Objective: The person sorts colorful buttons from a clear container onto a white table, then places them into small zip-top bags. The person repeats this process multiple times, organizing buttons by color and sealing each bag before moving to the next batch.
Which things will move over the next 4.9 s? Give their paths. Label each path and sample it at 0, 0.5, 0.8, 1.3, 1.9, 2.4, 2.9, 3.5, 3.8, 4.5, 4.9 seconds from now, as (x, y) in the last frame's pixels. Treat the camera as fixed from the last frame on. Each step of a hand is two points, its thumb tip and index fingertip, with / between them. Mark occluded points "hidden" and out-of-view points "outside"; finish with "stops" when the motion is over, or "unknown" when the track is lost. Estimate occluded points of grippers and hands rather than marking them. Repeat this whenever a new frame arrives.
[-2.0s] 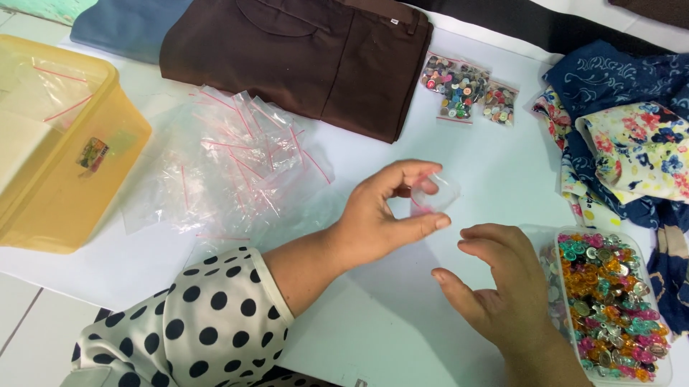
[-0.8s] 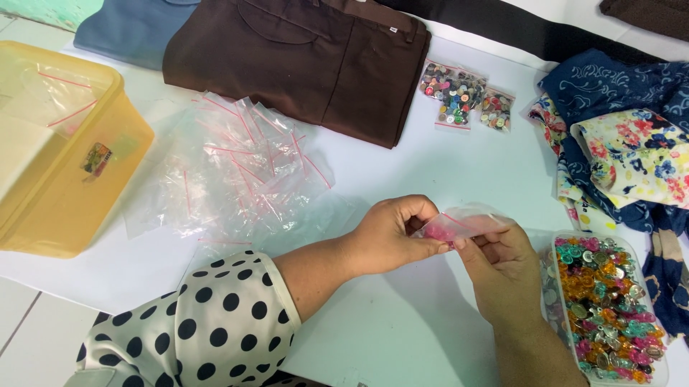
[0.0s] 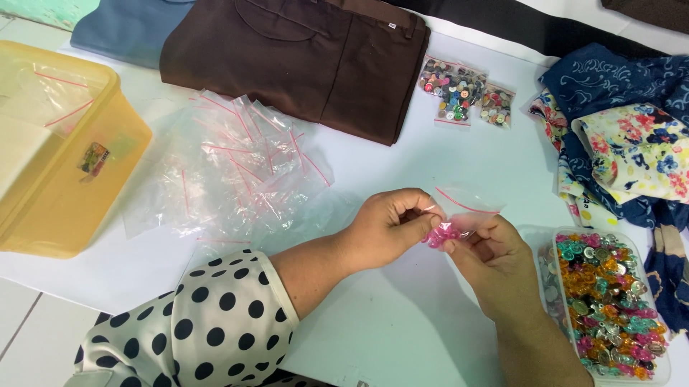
small zip bag of pink buttons: (458, 218) (457, 223) (463, 221) (457, 216) (455, 219) (451, 208) (456, 212) (468, 208) (468, 206) (475, 226) (465, 209)
left hand: (436, 220)/(440, 223) (448, 249)/(446, 226) (443, 246)/(446, 222) (437, 218)/(436, 226) (434, 216)/(436, 212) (437, 231)/(436, 217) (437, 238)/(442, 222) (442, 220)/(444, 213) (448, 243)/(451, 222) (448, 233)/(449, 227) (445, 230)/(447, 220)
right hand: (444, 242)/(451, 223) (454, 239)/(455, 224) (463, 233)/(467, 224) (457, 237)/(457, 226) (448, 240)/(468, 232) (465, 230)/(474, 213) (453, 238)/(469, 220) (458, 234)/(470, 217) (453, 239)/(465, 219) (448, 246)/(456, 228) (460, 236)/(464, 224)

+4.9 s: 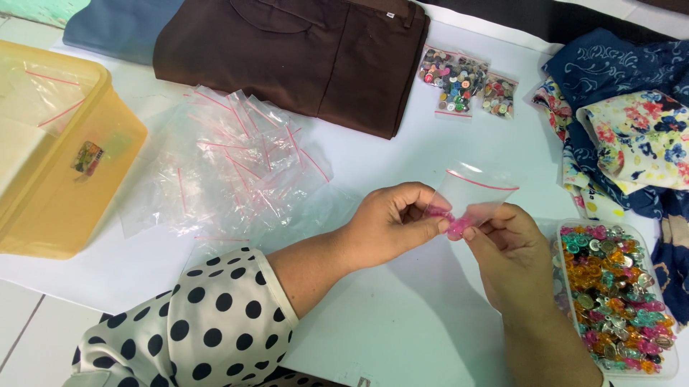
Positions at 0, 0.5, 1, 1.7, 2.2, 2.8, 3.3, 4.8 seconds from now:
small zip bag of pink buttons: (466, 202) (450, 200) (444, 209) (444, 216) (449, 208) (467, 199) (468, 199) (445, 235)
left hand: (446, 224)/(448, 214) (434, 235)/(444, 217) (446, 238)/(448, 232) (441, 238)/(447, 240) (443, 225)/(448, 235) (433, 208)/(440, 222) (440, 222)/(447, 210) (439, 225)/(442, 216)
right hand: (461, 230)/(466, 217) (449, 236)/(457, 217) (455, 235)/(463, 216) (459, 236)/(456, 220) (458, 233)/(457, 216) (467, 225)/(461, 225) (469, 218)/(466, 219) (468, 227)/(468, 225)

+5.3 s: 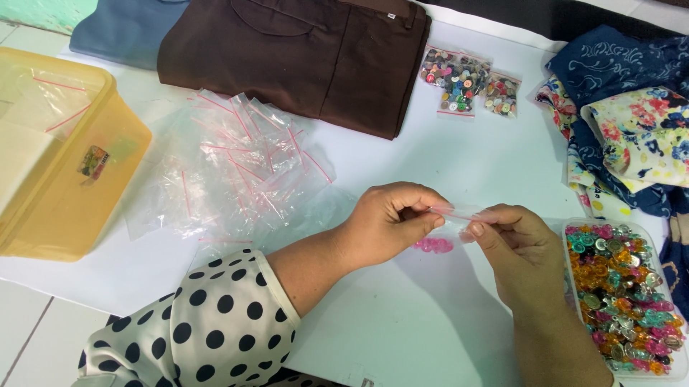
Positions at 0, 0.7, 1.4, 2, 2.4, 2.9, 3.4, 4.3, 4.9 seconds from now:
small zip bag of pink buttons: (446, 229) (447, 229) (438, 231) (402, 309) (401, 330) (404, 325) (393, 357) (65, 262) (1, 103)
left hand: (444, 221)/(449, 210) (439, 211)/(447, 211) (437, 209)/(446, 207) (376, 339)/(372, 344) outside/(394, 354) outside/(393, 348) outside outside outside
right hand: (475, 225)/(474, 222) (485, 223)/(488, 216) (471, 224)/(470, 219) (418, 353)/(417, 351) outside/(387, 347) outside/(399, 345) outside/(396, 379) (135, 233)/(131, 229) (21, 75)/(6, 55)

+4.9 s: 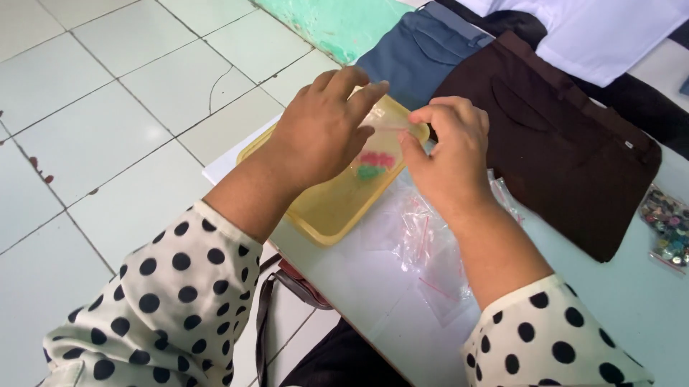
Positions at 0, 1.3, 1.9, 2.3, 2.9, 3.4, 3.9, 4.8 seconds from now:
left hand: (367, 129)/(381, 84) outside outside outside outside outside outside outside
right hand: (406, 134)/(412, 121) outside outside outside outside outside outside outside

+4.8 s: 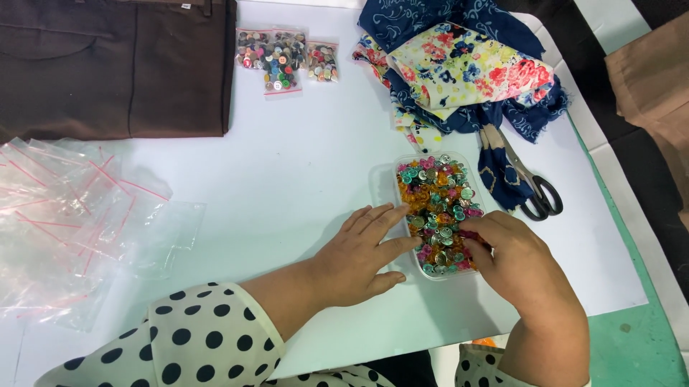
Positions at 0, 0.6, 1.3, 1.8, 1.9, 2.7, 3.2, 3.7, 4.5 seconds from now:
pair of pink buttons: (472, 236) (479, 232) (360, 230) (286, 230) (281, 233) hidden hidden (280, 230) (280, 230)
left hand: (399, 277)/(416, 241) (394, 286)/(414, 252) (250, 231)/(250, 218) (260, 248)/(262, 228) (264, 247)/(267, 229) (413, 188)/(417, 186) (434, 196)/(436, 185) (427, 197)/(428, 189) (403, 204)/(403, 203)
right hand: (467, 241)/(461, 227) (473, 241)/(473, 228) (276, 229)/(251, 223) (279, 240)/(271, 217) (277, 234)/(271, 223) (482, 166)/(473, 157) (459, 186)/(442, 183) (444, 181)/(440, 183) (429, 183)/(418, 175)

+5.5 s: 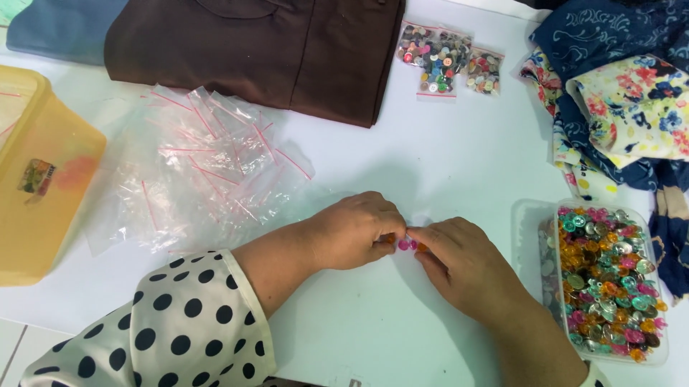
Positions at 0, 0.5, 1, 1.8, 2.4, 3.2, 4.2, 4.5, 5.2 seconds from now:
orange button: hidden hidden (387, 237) (387, 237) (387, 237) (388, 242) (551, 289) hidden hidden
orange button: hidden hidden hidden (562, 285) (389, 219) hidden hidden hidden hidden
left hand: (389, 245)/(394, 242) (455, 270)/(463, 269) (602, 289)/(607, 281) (556, 290)/(561, 280) (381, 221)/(384, 218) (397, 262)/(391, 236) (574, 306)/(568, 292) (637, 272)/(630, 248) (569, 258)/(578, 256)
right hand: (417, 253)/(407, 236) (525, 290)/(522, 268) (658, 308)/(641, 285) (641, 313)/(638, 295) (437, 240)/(429, 234) (413, 256)/(412, 228) (629, 287)/(625, 261) (675, 281)/(665, 256) (621, 275)/(628, 258)

